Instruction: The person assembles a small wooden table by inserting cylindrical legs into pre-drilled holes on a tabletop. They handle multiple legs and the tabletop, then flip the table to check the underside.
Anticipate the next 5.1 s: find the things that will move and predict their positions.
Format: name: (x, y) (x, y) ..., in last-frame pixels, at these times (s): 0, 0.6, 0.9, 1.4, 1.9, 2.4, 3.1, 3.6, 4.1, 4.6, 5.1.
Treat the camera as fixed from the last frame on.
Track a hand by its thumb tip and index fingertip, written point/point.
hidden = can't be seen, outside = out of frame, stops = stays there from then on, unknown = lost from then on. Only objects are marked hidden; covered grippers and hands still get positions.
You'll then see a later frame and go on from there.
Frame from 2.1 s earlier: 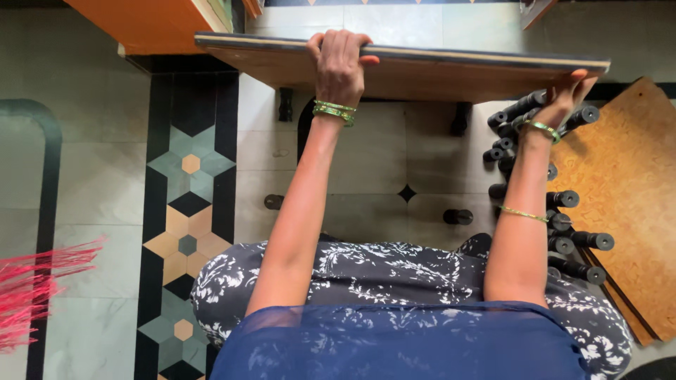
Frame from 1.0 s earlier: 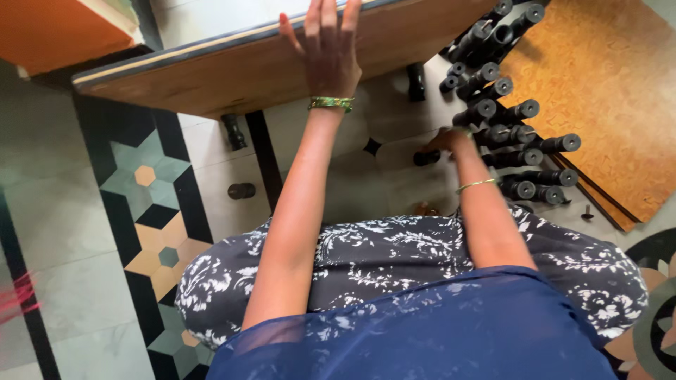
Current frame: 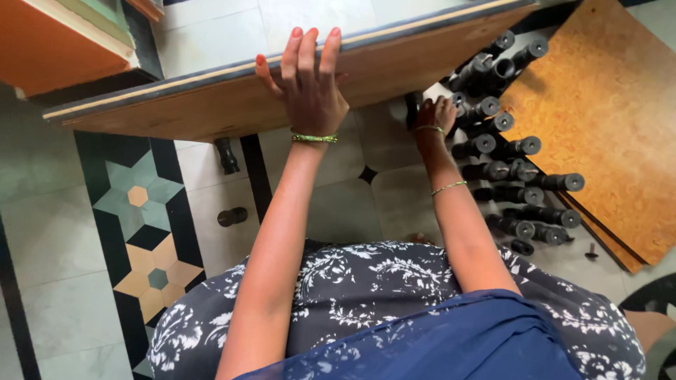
brown wooden panel with dark edge: (285, 84) (287, 86) (286, 84) (286, 84) (285, 94) (282, 97) (278, 83) (283, 82) (278, 85) (273, 84) (261, 107)
black cylindrical leg: (428, 172) (428, 172) (428, 172) (428, 172) (456, 142) (449, 129) hidden hidden hidden hidden hidden
black cylindrical leg: (413, 111) (413, 111) (413, 111) (413, 111) (413, 111) (413, 111) (413, 111) (413, 111) (413, 111) (405, 119) (431, 166)
short black hollow cap: hidden hidden hidden (435, 127) (432, 113) stops
left hand: (338, 61)/(335, 31) (341, 62)/(341, 35) (340, 60)/(340, 33) (339, 60)/(337, 33) (342, 67)/(340, 39) (338, 69)/(339, 40) (328, 64)/(330, 38) (333, 59)/(330, 35) (326, 62)/(325, 37) stops
right hand: (424, 104)/(431, 98) (445, 108)/(454, 86) (434, 131)/(455, 110) (428, 140)/(458, 119) (460, 114)/(476, 98) (458, 119)/(471, 103) (415, 96)/(425, 80) (433, 109)/(433, 104) (443, 99)/(447, 91) (398, 125)/(413, 120) (426, 148)/(434, 135)

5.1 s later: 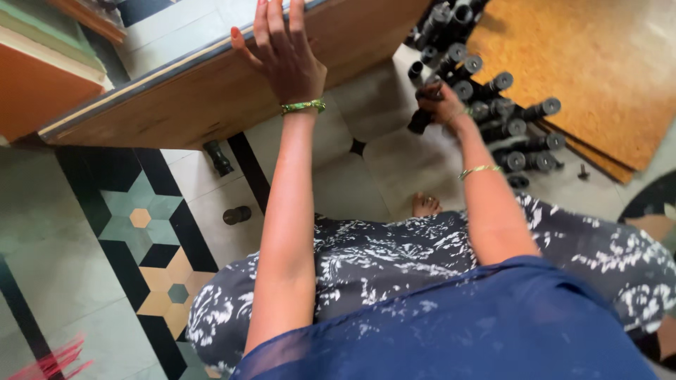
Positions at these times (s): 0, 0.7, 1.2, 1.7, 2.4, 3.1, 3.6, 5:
brown wooden panel with dark edge: (248, 82) (255, 85) (244, 92) (282, 91) (236, 136) (246, 148) hidden hidden
black cylindrical leg: (424, 113) (433, 134) hidden hidden hidden hidden hidden hidden
black cylindrical leg: (237, 215) (237, 215) (237, 215) (237, 215) (237, 215) (285, 174) hidden hidden
left hand: (299, 27)/outside (293, 57)/(294, 1) (299, 62)/(293, 8) (283, 99)/(270, 33) (129, 191)/(117, 175) (187, 152)/(126, 143) unknown
right hand: (415, 101)/(420, 87) (431, 127)/(430, 111) (419, 116)/(420, 95) (305, 56)/(286, 15) (218, 191)/(210, 191) (271, 210)/(264, 195) (443, 138)/(448, 107) (257, 169)/(260, 154)

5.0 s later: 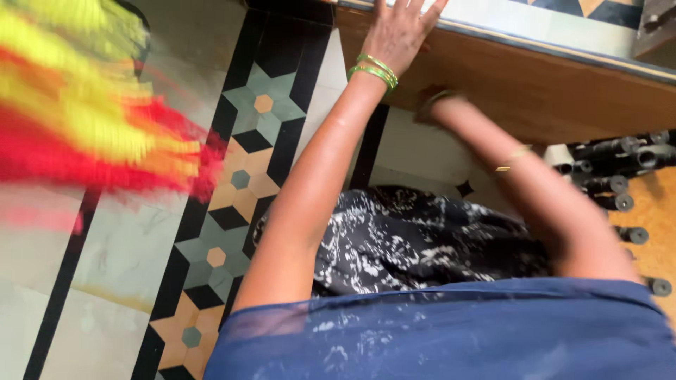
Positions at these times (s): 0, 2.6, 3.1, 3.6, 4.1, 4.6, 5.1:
brown wooden panel with dark edge: hidden hidden hidden (471, 63) (491, 71) (499, 68) (490, 72)
right hand: (419, 117)/(426, 110) (538, 216)/(552, 204) (522, 225)/(544, 213) (579, 105)/(585, 108) (608, 42)/(582, 48) (598, 48)/(580, 49) (584, 53)/(559, 58)

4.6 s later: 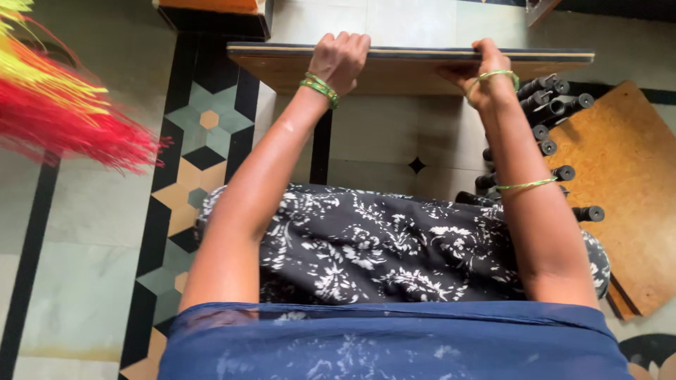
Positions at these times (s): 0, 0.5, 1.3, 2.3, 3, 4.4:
brown wooden panel with dark edge: (407, 70) (410, 73) (394, 43) (403, 37) (384, 34) outside
left hand: (348, 60)/(358, 51) (338, 64)/(352, 59) (340, 49)/(352, 35) (338, 31)/(348, 20) (317, 14)/(331, 1) outside
right hand: (479, 40)/(468, 44) (468, 45)/(453, 54) (510, 50)/(554, 26) (508, 52)/(542, 28) (497, 44)/(532, 26) outside

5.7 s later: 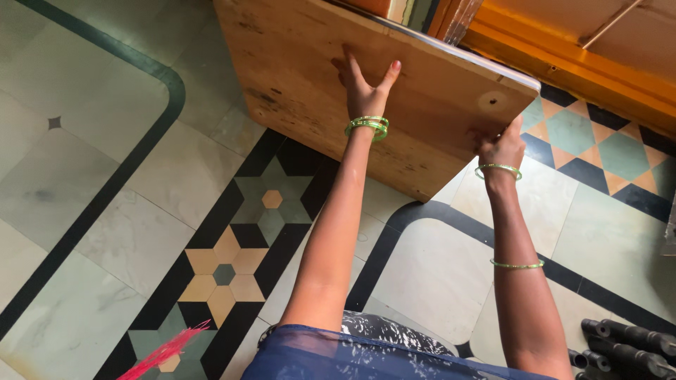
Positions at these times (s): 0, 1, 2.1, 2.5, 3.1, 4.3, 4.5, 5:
brown wooden panel with dark edge: (364, 95) (353, 95) (350, 154) stops
left hand: (398, 64)/(342, 45) (425, 82)/(377, 58) outside outside outside/(667, 347) outside outside outside
right hand: (476, 131)/(502, 114) (462, 158)/(499, 136) outside outside outside outside outside outside

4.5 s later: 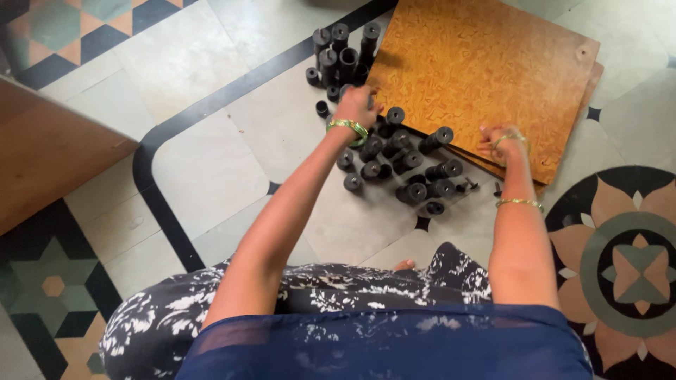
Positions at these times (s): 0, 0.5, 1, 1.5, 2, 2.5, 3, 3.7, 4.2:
stack of orange laminated boards: (481, 82) (481, 82) (480, 74) (478, 75) (489, 76) (497, 75) (495, 72) (495, 70) (500, 87)
left hand: (381, 106)/(373, 90) (402, 87)/(391, 76) (404, 71)/(379, 63) (398, 76)/(370, 57) (400, 79)/(371, 51) (393, 81)/(366, 56) (400, 68)/(372, 63) (399, 49)/(374, 54) (401, 24)/(376, 38)
right hand: (476, 123)/(479, 130) (483, 135)/(491, 145) (501, 145)/(550, 141) (510, 144)/(568, 138) (517, 155)/(576, 152) (528, 151)/(580, 169) (540, 147)/(562, 168) (579, 133)/(588, 153) (615, 133)/(613, 144)

